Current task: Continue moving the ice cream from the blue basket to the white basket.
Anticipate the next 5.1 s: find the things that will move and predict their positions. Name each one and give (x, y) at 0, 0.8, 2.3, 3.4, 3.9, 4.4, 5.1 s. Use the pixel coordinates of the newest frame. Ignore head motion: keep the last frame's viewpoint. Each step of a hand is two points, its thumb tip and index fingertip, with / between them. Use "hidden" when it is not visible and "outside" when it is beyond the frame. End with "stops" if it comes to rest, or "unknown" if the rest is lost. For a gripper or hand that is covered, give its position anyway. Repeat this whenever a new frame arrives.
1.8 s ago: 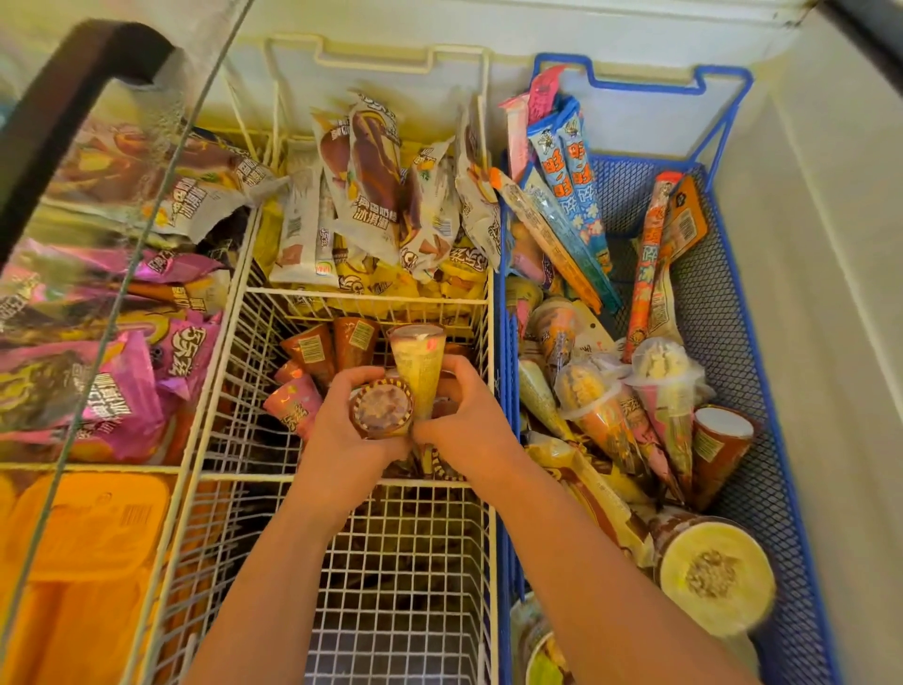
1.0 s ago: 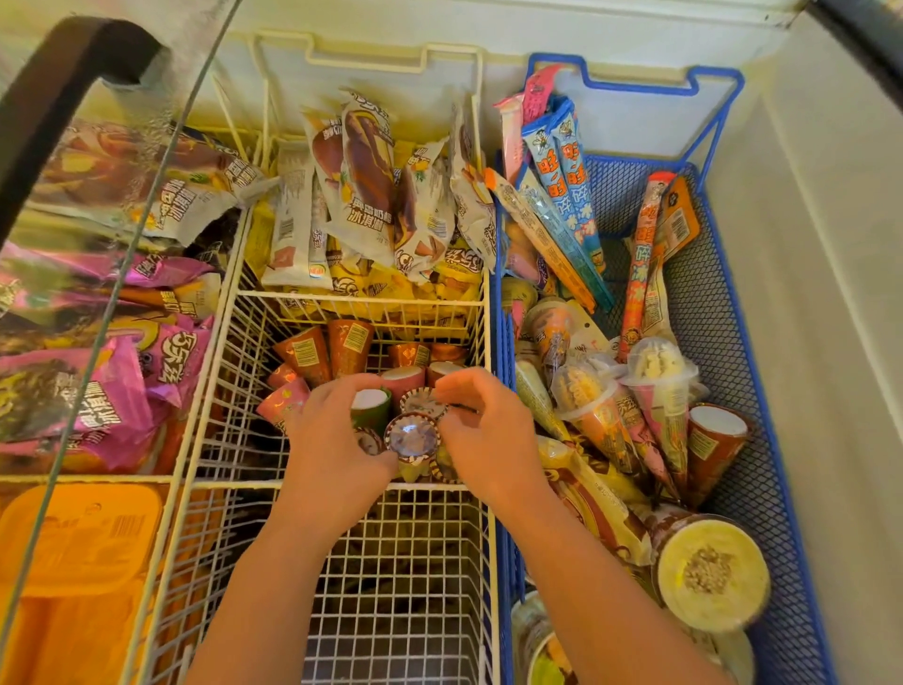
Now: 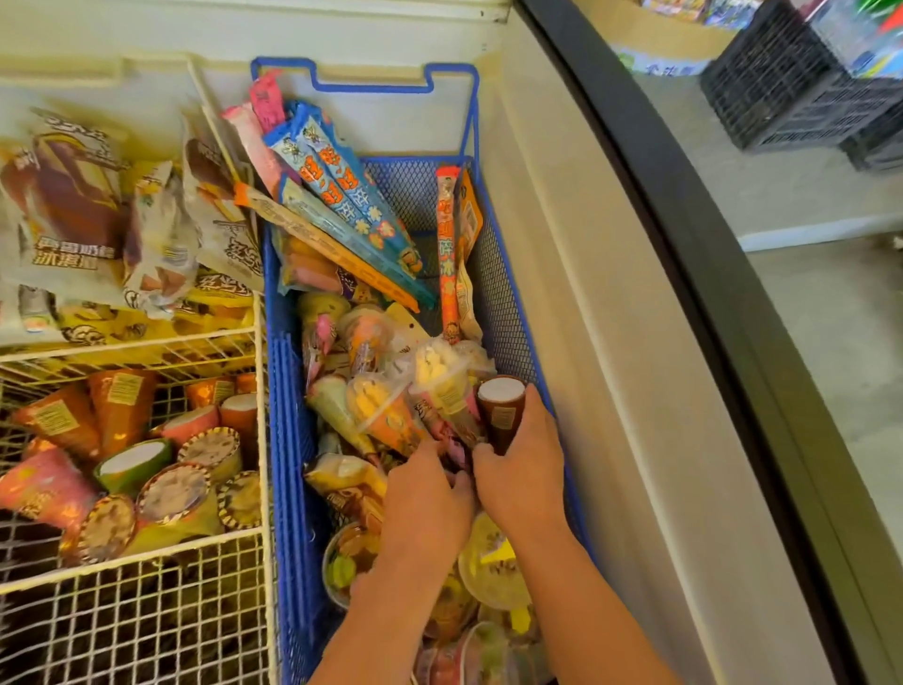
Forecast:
brown ice cream cone with white lid: (501, 408) (491, 432) (114, 410) outside outside (6, 444) outside
yellow ice cream cone with pink tip: (336, 407) (336, 407) (336, 407) (323, 398) (298, 275) (91, 387) (98, 375)
left hand: (464, 461)/(458, 453) (348, 469)/(362, 482) (154, 460)/(165, 418) (89, 463)/(55, 441) (45, 437)/(13, 420) (79, 460)/(23, 411) outside
right hand: (484, 445)/(528, 382) (453, 451)/(481, 398) (133, 476)/(139, 453) (329, 432)/(326, 370) (257, 268)/(298, 243) (63, 426)/(111, 364) (37, 391)/(132, 319)

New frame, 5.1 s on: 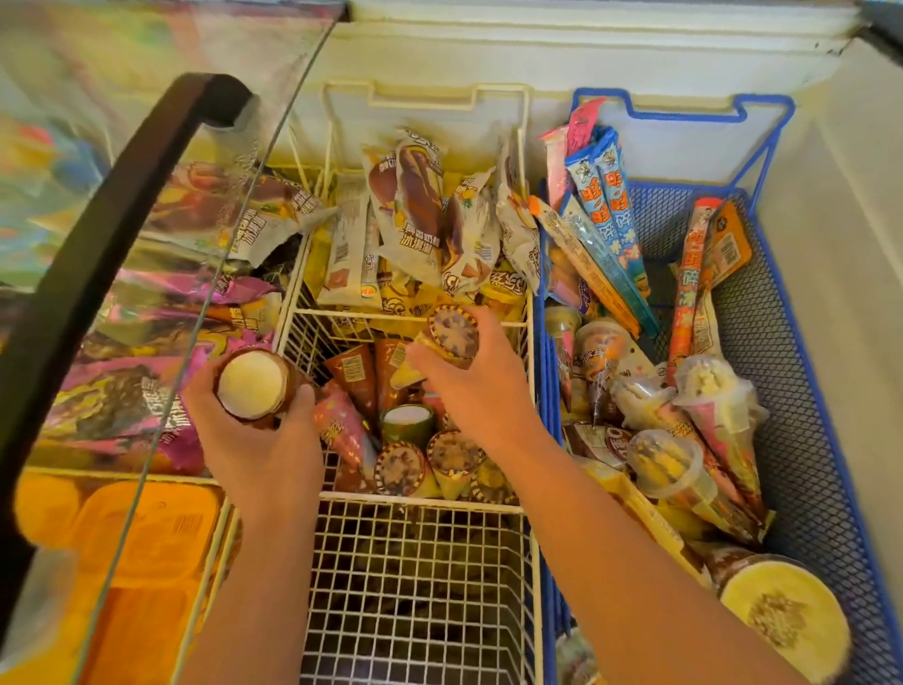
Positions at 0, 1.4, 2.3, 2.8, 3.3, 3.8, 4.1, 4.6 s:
brown ice cream cone with white lid: (257, 388) (313, 427) (312, 438) stops
yellow ice cream cone with pink tip: (444, 340) (359, 441) stops
orange cone with clear dome lid: (677, 475) (677, 475) (677, 475) (677, 475) (686, 459) (645, 472) (385, 595) (382, 595)
pink and green cone with clear dome lid: (721, 412) (721, 412) (728, 412) (724, 409) (823, 396) (729, 412) (488, 542) (448, 592)
left hand: (307, 381)/(225, 357) (310, 431)/(297, 411) (647, 528)/(580, 517) (698, 514)/(698, 530) (736, 469)/(727, 488) (693, 541)/(655, 514) (455, 655)/(430, 608) (410, 676)/(400, 636)
right hand: (408, 343)/(457, 299) (384, 437)/(370, 423) (719, 464)/(755, 408) (732, 452)/(730, 440) (828, 445)/(804, 455) (735, 501)/(670, 476) (452, 649)/(456, 591) (408, 667)/(440, 637)

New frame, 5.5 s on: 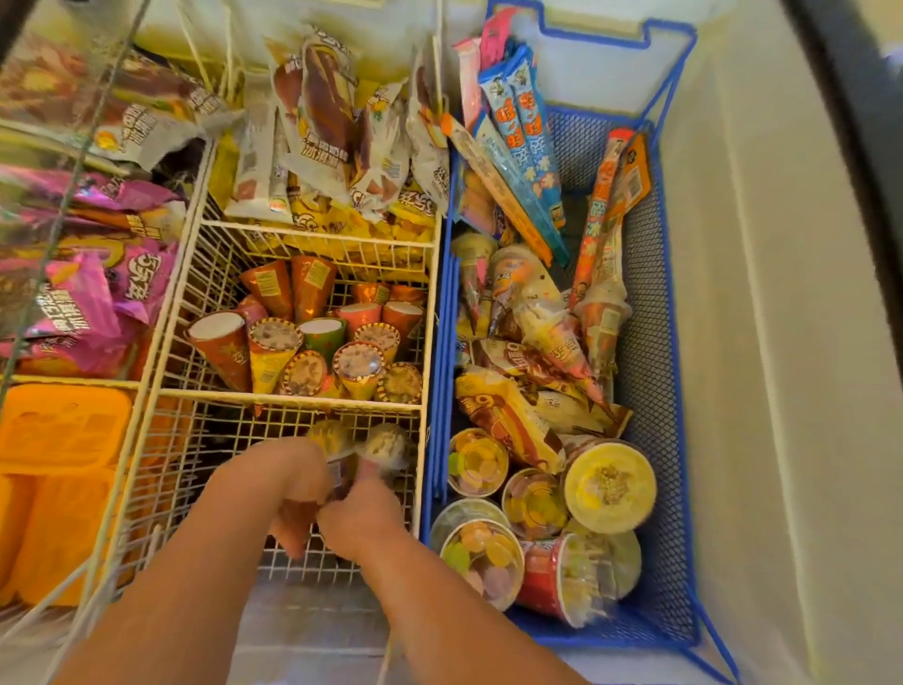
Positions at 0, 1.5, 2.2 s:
orange cone with clear dome lid: (332, 452) (355, 462) hidden
pink and green cone with clear dome lid: (382, 453) (403, 458) hidden
pink cone with clear dome lid: (550, 332) (574, 300) (253, 439)
orange cone with clear dome lid: (601, 322) (610, 292) (346, 411)
left hand: (331, 493)/(319, 509) (594, 293)/(584, 318) (308, 495)/(301, 443)
right hand: (329, 505)/(335, 493) (600, 330)/(583, 322) (314, 495)/(339, 459)

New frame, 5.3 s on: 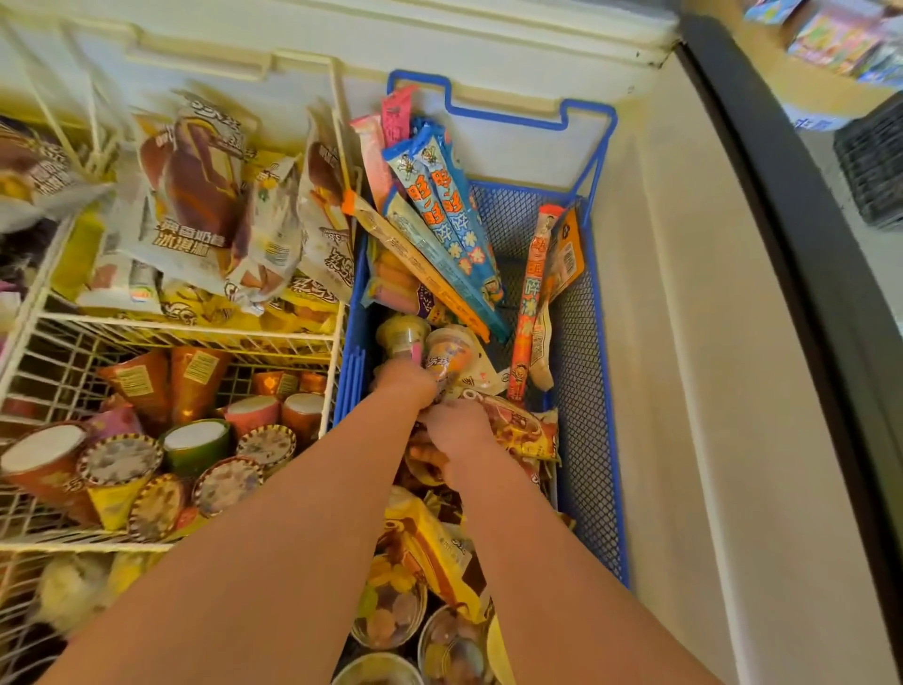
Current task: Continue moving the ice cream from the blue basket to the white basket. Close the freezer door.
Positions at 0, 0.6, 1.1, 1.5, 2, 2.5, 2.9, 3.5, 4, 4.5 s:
pink and brown cone with clear dome lid: (404, 342) (407, 353) outside (107, 640) (154, 640) outside stops
orange cone with clear dome lid: (450, 360) (477, 358) (158, 573) (220, 616) (271, 602) outside (199, 678) stops
sliding glass freezer door with black handle: outside outside outside outside outside outside outside outside (188, 405) (211, 433)
left hand: (424, 376)/(406, 374) (416, 397)/(428, 408) outside outside outside outside unknown
right hand: (416, 420)/(412, 417) (430, 455)/(436, 457) outside outside outside outside outside outside (691, 551)/(628, 499) (883, 566)/(789, 501)

